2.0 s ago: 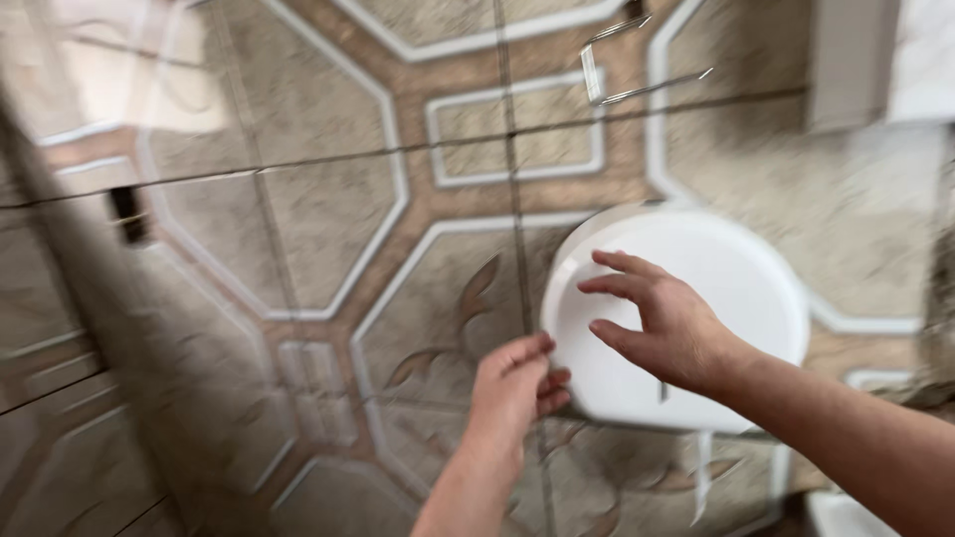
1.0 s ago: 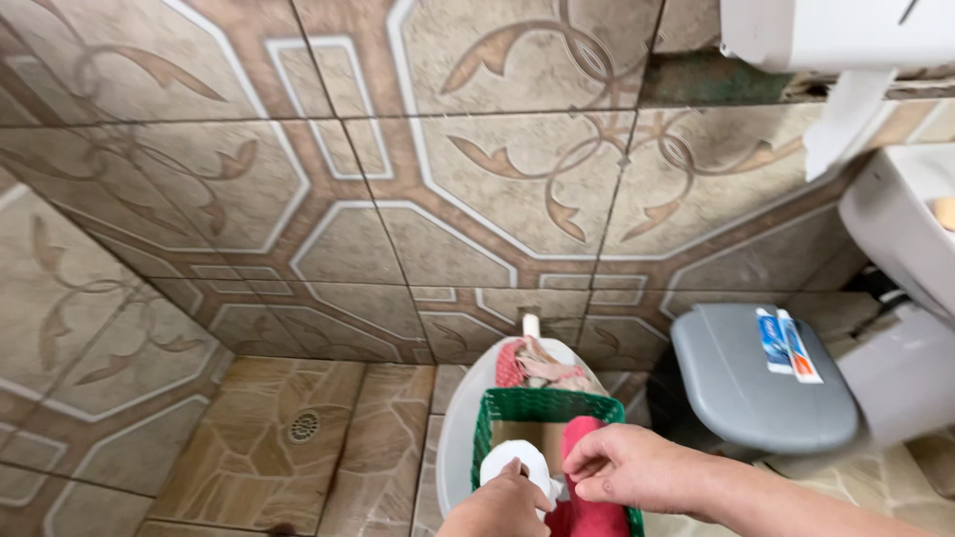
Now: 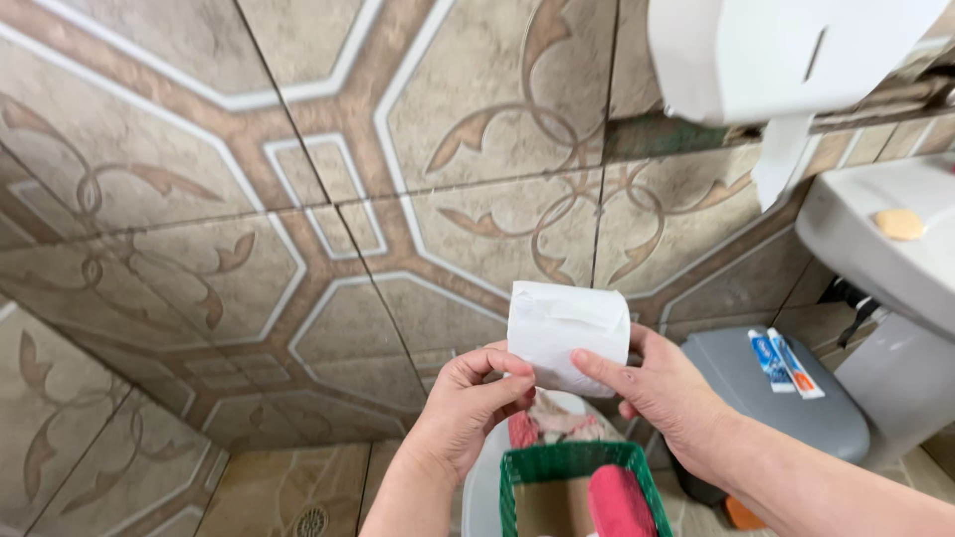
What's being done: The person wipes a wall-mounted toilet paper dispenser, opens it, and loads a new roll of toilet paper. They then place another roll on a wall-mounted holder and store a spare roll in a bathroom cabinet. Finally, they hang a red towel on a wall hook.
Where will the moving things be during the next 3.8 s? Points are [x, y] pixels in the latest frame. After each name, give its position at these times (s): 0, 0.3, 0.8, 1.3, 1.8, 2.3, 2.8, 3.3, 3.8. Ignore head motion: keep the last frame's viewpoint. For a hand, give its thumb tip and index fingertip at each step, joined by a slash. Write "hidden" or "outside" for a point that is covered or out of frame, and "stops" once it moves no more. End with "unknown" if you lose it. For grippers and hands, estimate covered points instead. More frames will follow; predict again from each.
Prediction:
white toilet paper roll: [567, 337] [655, 252] [742, 245] [854, 279] [870, 290] [865, 300] [839, 233] [839, 267] [835, 248]
left hand: [527, 380]/[519, 375] [604, 288]/[568, 264] [738, 152]/[716, 165] [895, 137]/[858, 169] [904, 143]/[869, 178] [872, 149]/[831, 197] [807, 210]/[711, 188] [791, 221]/[749, 224] [861, 216]/[726, 194]
right hand: [578, 353]/[586, 348] [676, 266]/[682, 259] [755, 271]/[731, 239] [862, 273]/[829, 263] [886, 275]/[845, 273] [862, 275]/[821, 278] [868, 240]/[834, 229] [862, 276]/[829, 256] [869, 257]/[846, 242]

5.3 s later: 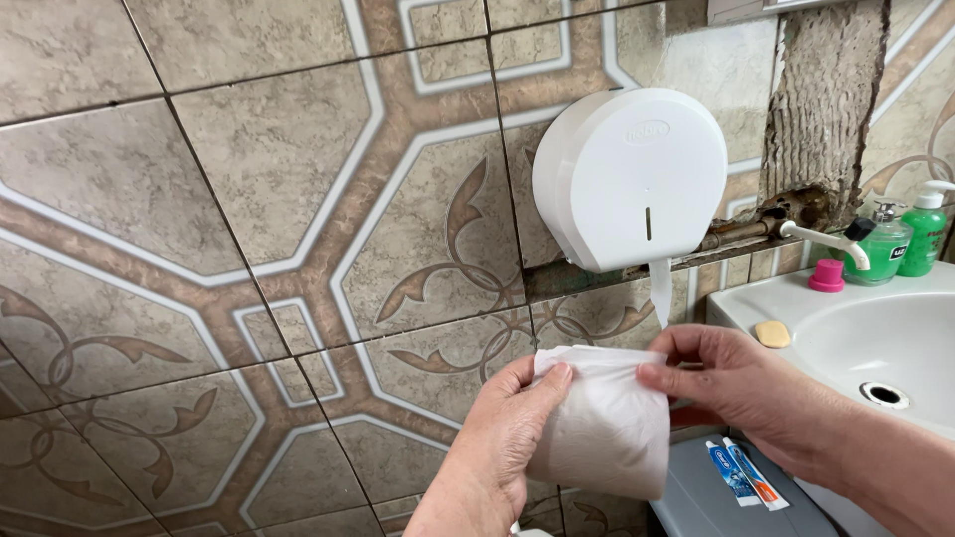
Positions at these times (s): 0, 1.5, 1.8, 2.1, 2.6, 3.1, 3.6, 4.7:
white toilet paper roll: [601, 418] [805, 124] [746, 74] [696, 44] [670, 4] outside outside outside
left hand: [564, 365]/[574, 366] [793, 136]/[763, 147] [737, 100]/[712, 123] [692, 40]/[632, 41] [696, 15]/outside [707, 3]/outside [595, 3]/outside outside
right hand: [636, 366]/[633, 377] [865, 126]/[807, 118] [801, 73]/[771, 64] [735, 34]/[720, 24] [702, 22]/outside outside outside/[719, 3] outside

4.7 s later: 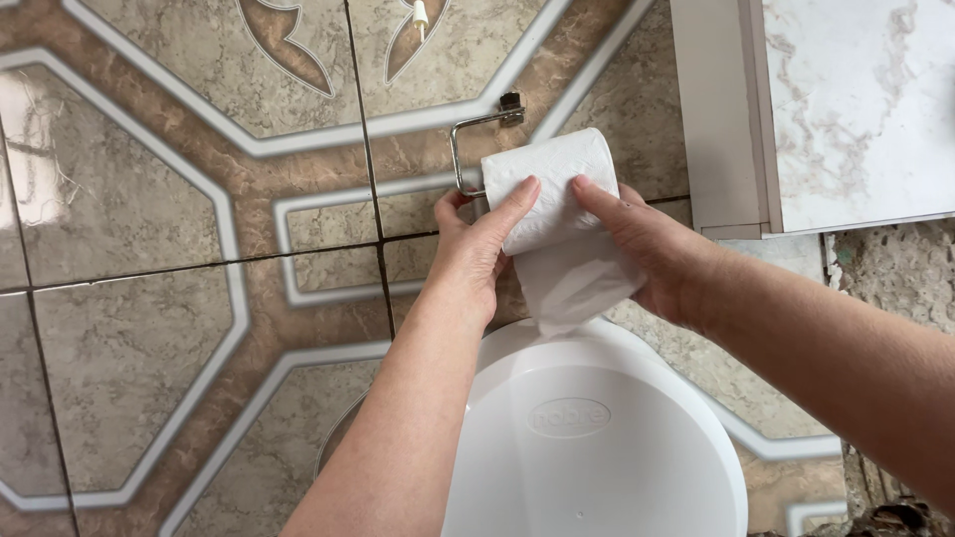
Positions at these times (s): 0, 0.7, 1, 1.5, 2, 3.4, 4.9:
white toilet paper roll: [551, 191] [523, 208] stops
left hand: [534, 188]/[467, 189] [504, 206]/[482, 196] [493, 203]/[482, 227] [498, 223]/[451, 218] [512, 289]/[457, 252] [505, 260]/[481, 238] [494, 295]/[489, 302]
right hand: [574, 179]/[593, 184] [542, 226]/[575, 154] [560, 205]/[575, 197] [579, 221]/[579, 208] [575, 266]/[601, 208] [564, 296]/[568, 236] [567, 254]/[567, 228]

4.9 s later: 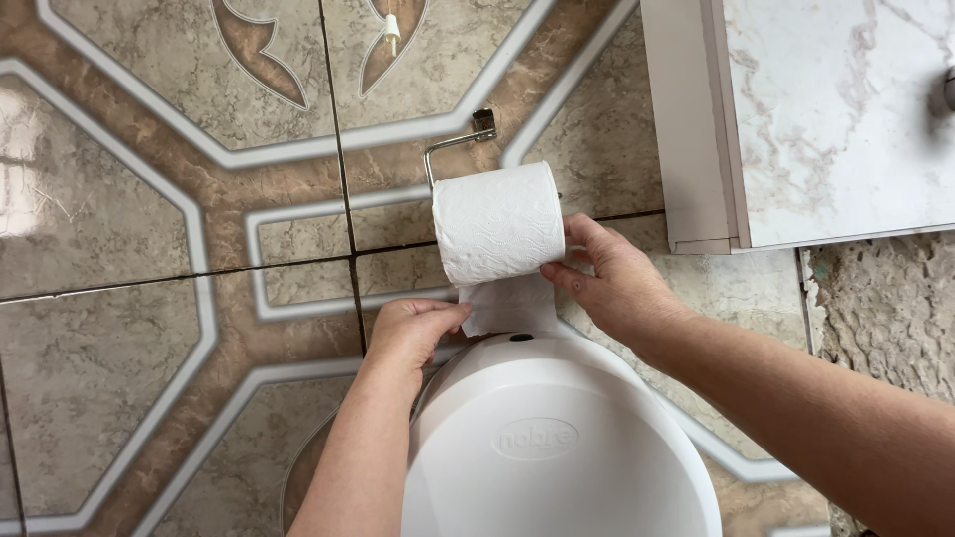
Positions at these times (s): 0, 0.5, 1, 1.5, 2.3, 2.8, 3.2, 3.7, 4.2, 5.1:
left hand: [470, 307]/[465, 315] [459, 320]/[446, 312] [458, 256]/[454, 250] [464, 257]/[453, 245] [470, 321]/[445, 340] [474, 319]/[451, 328] [470, 235]/[461, 244] [474, 263]/[461, 253] [464, 278]/[450, 267] outside
right hand: [540, 266]/[542, 239] [580, 309]/[602, 254] [567, 251]/[557, 239] [559, 280]/[559, 243] [544, 310]/[584, 308] [559, 323]/[595, 330] [587, 352]/[615, 355] [620, 375]/[649, 383] [623, 377]/[651, 386] outside

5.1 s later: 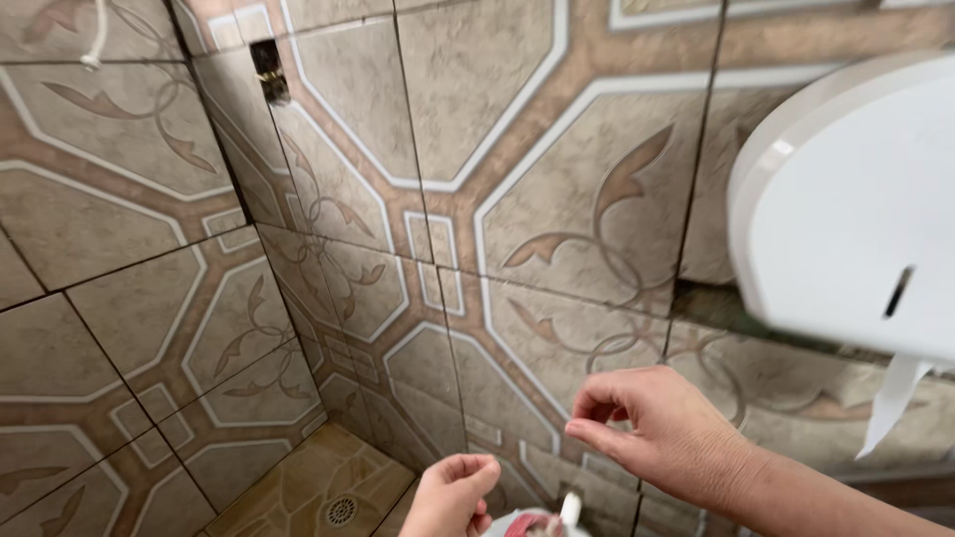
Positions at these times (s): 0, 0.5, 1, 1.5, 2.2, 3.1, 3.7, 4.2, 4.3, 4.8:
white toilet paper roll: hidden hidden outside outside outside [548, 512] hidden hidden hidden hidden
left hand: [495, 464]/[494, 470] outside outside outside outside [503, 485]/[526, 416] unknown
right hand: [568, 431]/[579, 420] outside/[465, 536] outside outside outside [568, 514]/[625, 450] unknown

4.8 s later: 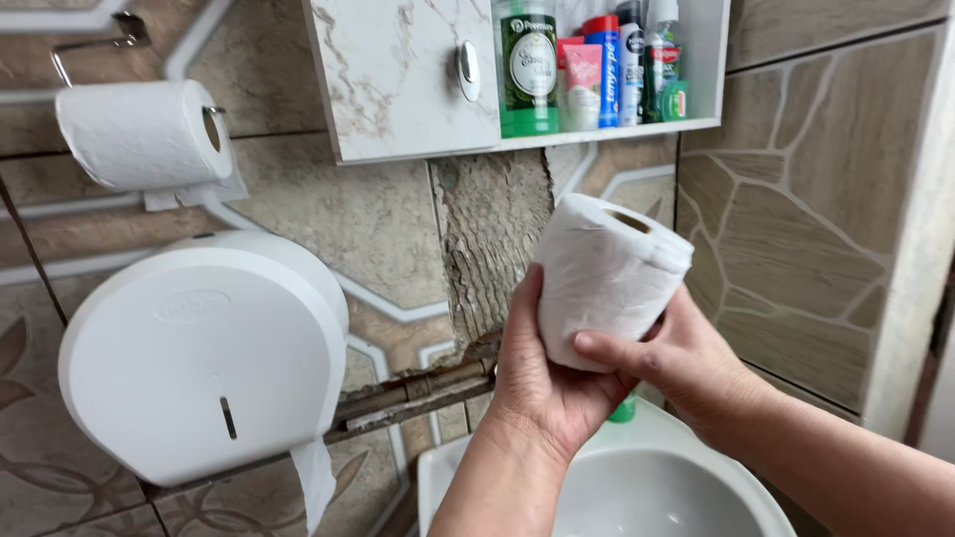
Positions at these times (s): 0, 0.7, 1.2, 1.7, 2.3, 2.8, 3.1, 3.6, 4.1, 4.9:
white toilet paper roll: [609, 283] [622, 140] [666, 101] [623, 130] [572, 139] [559, 140] [557, 131] [498, 100] outside outside
marble-patterned cabinet door: [406, 75] outside outside outside outside outside stops
left hand: [525, 262]/[602, 263] [487, 88]/[486, 76] [476, 46]/[467, 61] outside/[380, 25] outside/[330, 35] [546, 205]/[454, 196] [596, 167]/[503, 112] [550, 135]/[444, 85] outside outside
right hand: [585, 346]/[605, 257] [612, 169]/[629, 120] [667, 117]/[653, 79] [626, 154]/[621, 114] [573, 166]/[576, 125] [567, 167]/[560, 127] [576, 141]/[549, 125] [551, 93]/[524, 86] [537, 63]/[528, 15] [560, 133]/[548, 113]

